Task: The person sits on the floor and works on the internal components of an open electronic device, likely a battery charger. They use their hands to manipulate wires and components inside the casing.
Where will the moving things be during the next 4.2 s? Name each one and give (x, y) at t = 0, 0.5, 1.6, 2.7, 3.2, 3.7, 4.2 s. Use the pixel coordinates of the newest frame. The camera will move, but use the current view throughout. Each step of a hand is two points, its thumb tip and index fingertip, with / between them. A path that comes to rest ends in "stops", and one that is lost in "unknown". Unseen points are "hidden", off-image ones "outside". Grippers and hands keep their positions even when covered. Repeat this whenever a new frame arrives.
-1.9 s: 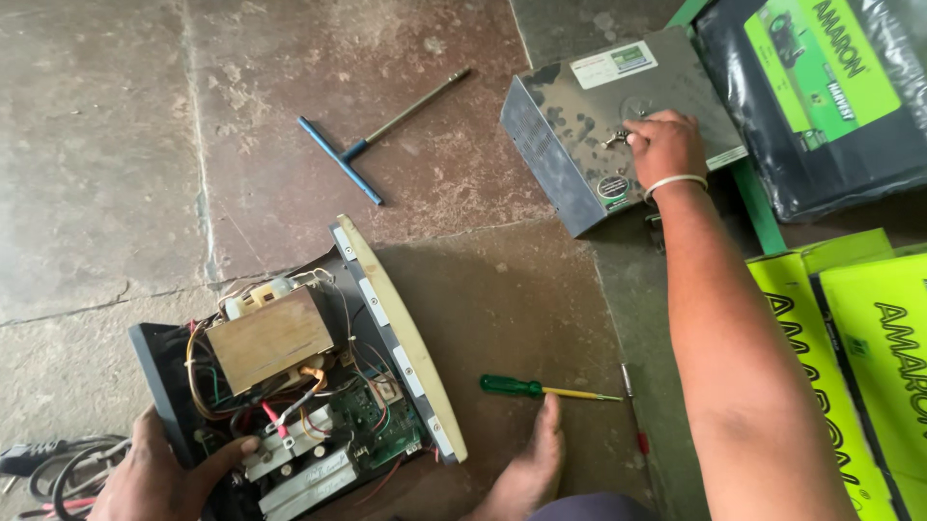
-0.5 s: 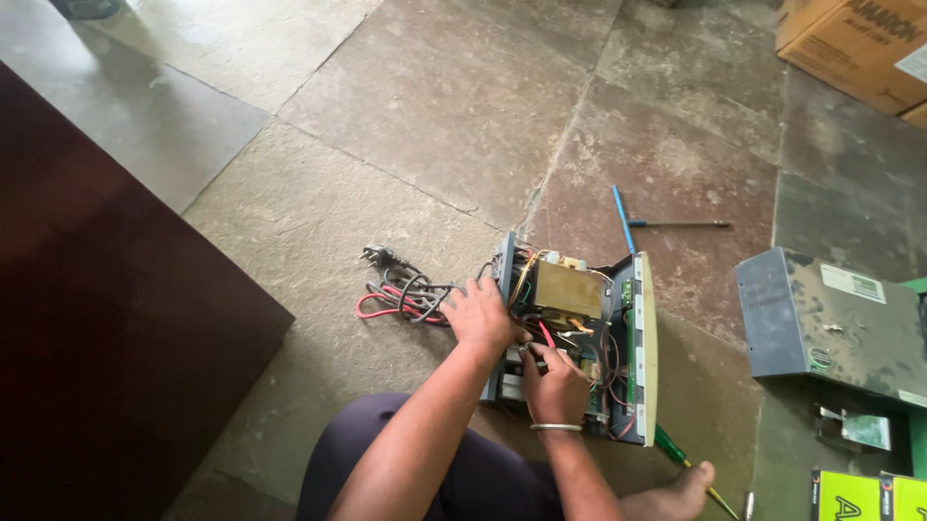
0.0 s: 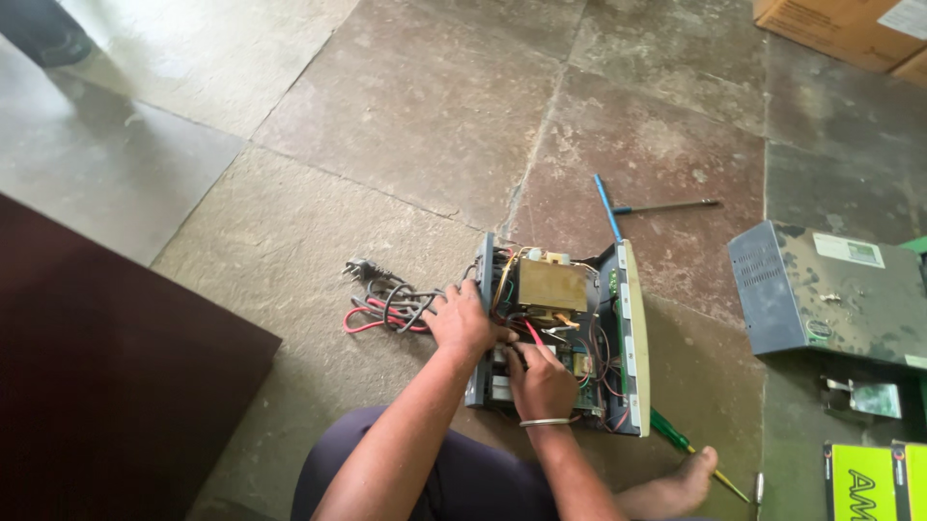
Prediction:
left hand: (512, 336)/(468, 289) (514, 339)/(469, 288) (513, 338)/(470, 286) (513, 333)/(475, 282) (506, 323)/(475, 267) stops
right hand: (508, 349)/(516, 345) (513, 352)/(520, 346) (514, 351)/(524, 345) (514, 353)/(527, 350) (507, 364)/(520, 350) stops

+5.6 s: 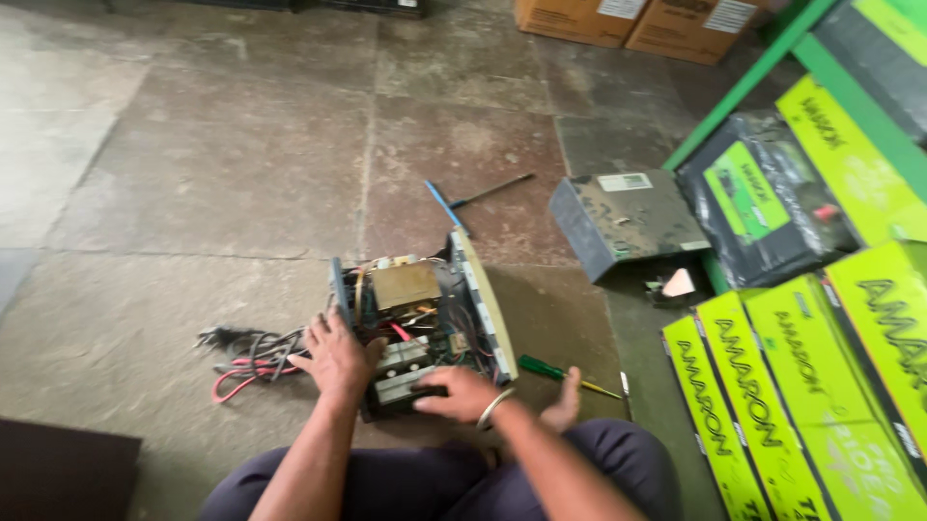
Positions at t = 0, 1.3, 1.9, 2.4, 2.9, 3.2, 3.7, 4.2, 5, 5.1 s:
red wire with ring terminal: (401, 333) (401, 333) (395, 345) (390, 355) (397, 367) (400, 360) (400, 360) (406, 374) stops
small metal bolt: (620, 220) (598, 218) (444, 356) (461, 391) (441, 388) (430, 386) hidden hidden (402, 397) (401, 397)
left hand: (382, 347)/(332, 309) (426, 355)/(385, 289) (428, 355)/(364, 303) (390, 391)/(410, 376) (394, 407)/(412, 383) (397, 396)/(412, 384) (401, 387)/(413, 387) (400, 387)/(397, 368) (406, 391)/(406, 368) (404, 392)/(405, 369)
right hand: (421, 408)/(417, 388) (608, 226)/(607, 223) (445, 392)/(449, 384) (452, 391)/(448, 383) (443, 373)/(437, 373) (442, 377)/(438, 374) (441, 387)/(439, 381) (435, 391)/(439, 383) (421, 393)/(437, 388) (418, 395)/(432, 392)

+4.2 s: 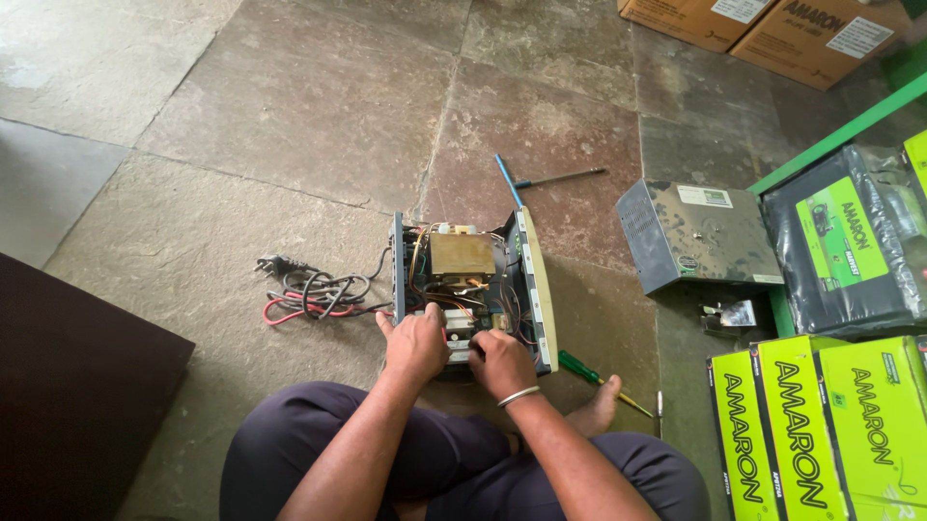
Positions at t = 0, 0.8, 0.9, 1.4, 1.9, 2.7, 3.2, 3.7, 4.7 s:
right hand: (471, 353)/(476, 346) (456, 352)/(472, 350) (453, 352)/(467, 353) (456, 356)/(459, 353) (437, 356)/(447, 361) (441, 358)/(446, 353) (460, 366)/(467, 346) (653, 299)/(660, 298) (643, 267)/(649, 267)

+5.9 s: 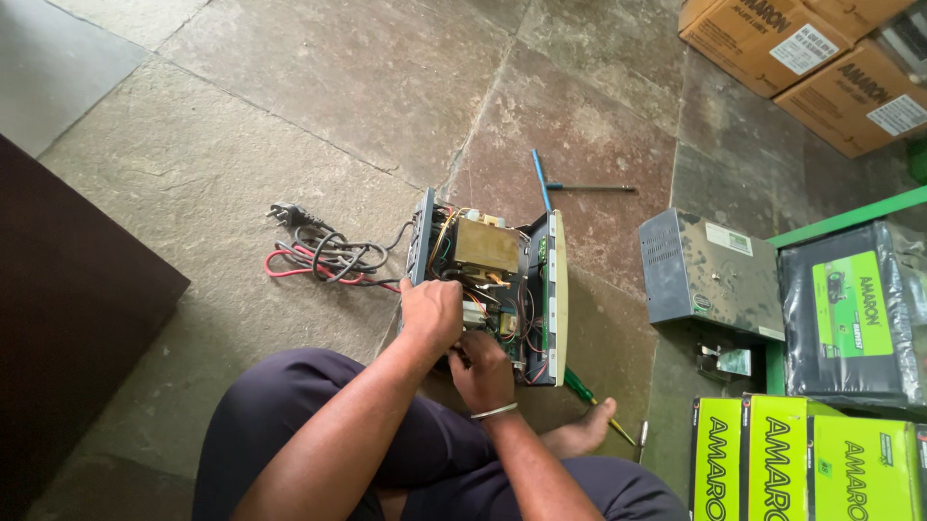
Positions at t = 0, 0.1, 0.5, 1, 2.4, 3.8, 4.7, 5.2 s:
red wire with ring terminal: hidden hidden hidden (459, 306) hidden (409, 329) hidden hidden
small metal nut: (714, 276) (714, 276) (714, 276) (714, 276) (563, 351) hidden hidden hidden
left hand: (448, 303)/(451, 307) (449, 302)/(452, 305) (449, 302)/(455, 304) (452, 297)/(461, 294) (456, 294)/(463, 292) (412, 332)/(417, 312) (451, 280)/(459, 280) (448, 286)/(449, 282)
right hand: (454, 351)/(458, 341) (453, 351)/(458, 340) (489, 336)/(491, 326) (710, 306)/(714, 300) (578, 349)/(576, 337) (734, 279)/(740, 281) (532, 332)/(528, 336) (455, 327)/(458, 321)

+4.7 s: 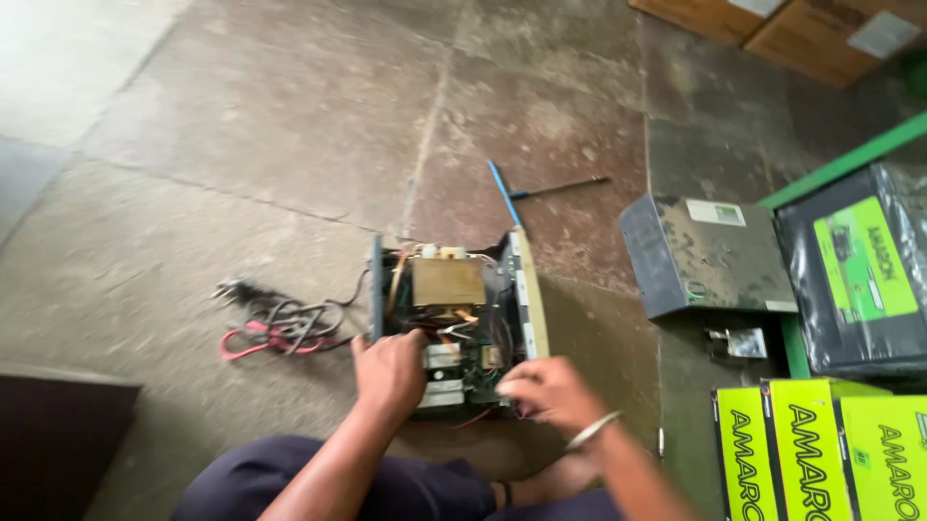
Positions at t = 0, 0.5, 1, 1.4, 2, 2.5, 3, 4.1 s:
left hand: (409, 351)/(419, 348) (408, 356)/(409, 352) (402, 358)/(406, 355) (415, 358)/(416, 356) (412, 372)/(411, 366) (405, 369)/(416, 356) (412, 358)/(414, 356) (407, 353)/(412, 354)
right hand: (508, 388)/(507, 391) (425, 397)/(429, 389) (410, 397)/(422, 393) (418, 403)/(429, 399) (419, 396)/(426, 388) (440, 378)/(433, 367) (429, 397)/(430, 382) (419, 398)/(428, 393)

